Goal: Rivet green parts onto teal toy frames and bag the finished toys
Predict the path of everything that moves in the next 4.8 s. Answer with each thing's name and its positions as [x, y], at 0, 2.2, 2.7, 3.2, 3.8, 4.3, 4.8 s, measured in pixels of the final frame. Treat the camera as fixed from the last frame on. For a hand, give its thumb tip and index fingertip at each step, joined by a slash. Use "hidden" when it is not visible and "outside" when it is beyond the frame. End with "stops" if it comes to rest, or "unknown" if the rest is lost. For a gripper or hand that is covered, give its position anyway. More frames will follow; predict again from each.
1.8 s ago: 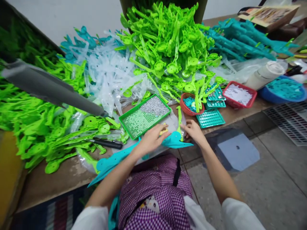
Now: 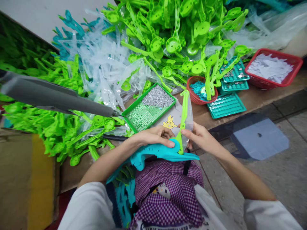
teal and green toy bow: [139, 157] hidden hidden [128, 161] [132, 158] stops
gray electric screwdriver: [53, 97] [152, 133] [166, 134] [184, 136] [183, 130] [178, 132] [183, 129]
right hand: [180, 132]/[181, 131] [142, 145]/[144, 133] unknown

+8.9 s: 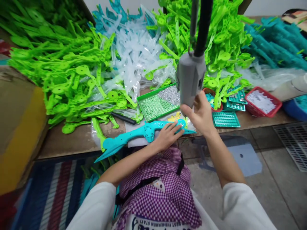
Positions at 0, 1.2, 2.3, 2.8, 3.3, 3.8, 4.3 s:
teal and green toy bow: [149, 131] [137, 122] [141, 125] [117, 127] [135, 140] [144, 133] [136, 132]
gray electric screwdriver: [190, 78] [47, 46] stops
left hand: [178, 136]/[183, 133] [175, 125]/[182, 114] [101, 132]/[103, 124] [106, 132]/[107, 125] [88, 155]/[94, 151] [99, 155]/[101, 153] [90, 159]/[89, 158]
right hand: [183, 110]/[187, 97] [183, 123]/[179, 116] unknown

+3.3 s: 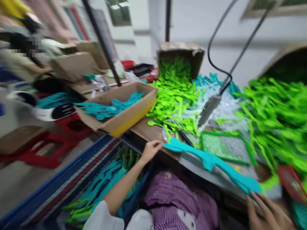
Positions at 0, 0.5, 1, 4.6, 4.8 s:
teal and green toy bow: [208, 160] [208, 161] [196, 154] [193, 166] [198, 160]
left hand: [164, 145]/[164, 144] [164, 150]/[162, 149] [156, 148]/[153, 147] [153, 154]/[152, 155] [146, 148]/[147, 150]
right hand: [251, 200]/[257, 195] [273, 205]/[263, 214] [247, 190]/[241, 200] outside [236, 173]/[238, 172]

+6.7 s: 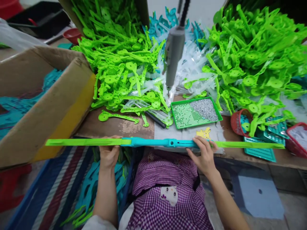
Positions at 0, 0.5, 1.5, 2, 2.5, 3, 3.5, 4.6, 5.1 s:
teal and green toy bow: [170, 143] [172, 138] [174, 139] [175, 140] [173, 140] [174, 137] [173, 137] [172, 130] [174, 131]
left hand: [120, 145]/[110, 139] [161, 151]/[153, 143] [177, 144]/[174, 134] [178, 144]/[174, 136] [179, 146]/[173, 136] [179, 142]/[174, 134] [178, 141]/[174, 133] [178, 134]/[171, 128] [179, 136]/[171, 128]
right hand: [189, 148]/[194, 141] [194, 145]/[195, 147] [196, 145]/[192, 140] [191, 144]/[181, 138] [192, 145]/[182, 141] [190, 145]/[180, 138] [225, 139]/[221, 134] [193, 138]/[196, 135] [186, 135]/[184, 128]

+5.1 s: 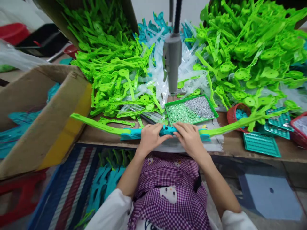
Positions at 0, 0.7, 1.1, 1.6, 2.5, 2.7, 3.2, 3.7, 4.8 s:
teal and green toy bow: [166, 132] [162, 143] [162, 146] [161, 145] [164, 142] [165, 142] [168, 135] [165, 134] [161, 136]
left hand: [172, 136]/[164, 129] [74, 153]/[99, 137] [99, 141]/[108, 133] [103, 138]/[111, 136] [100, 141]/[99, 136] [89, 139]/[95, 139] [95, 128]/[102, 131] [91, 127]/[95, 129] [93, 152]/[104, 142]
right hand: [177, 135]/[175, 128] [174, 133]/[174, 131] [172, 138]/[171, 136] [205, 133]/[203, 130] [232, 137]/[235, 137] [235, 137]/[239, 137] [233, 131]/[235, 130] [184, 162]/[181, 154] [129, 154]/[130, 154]

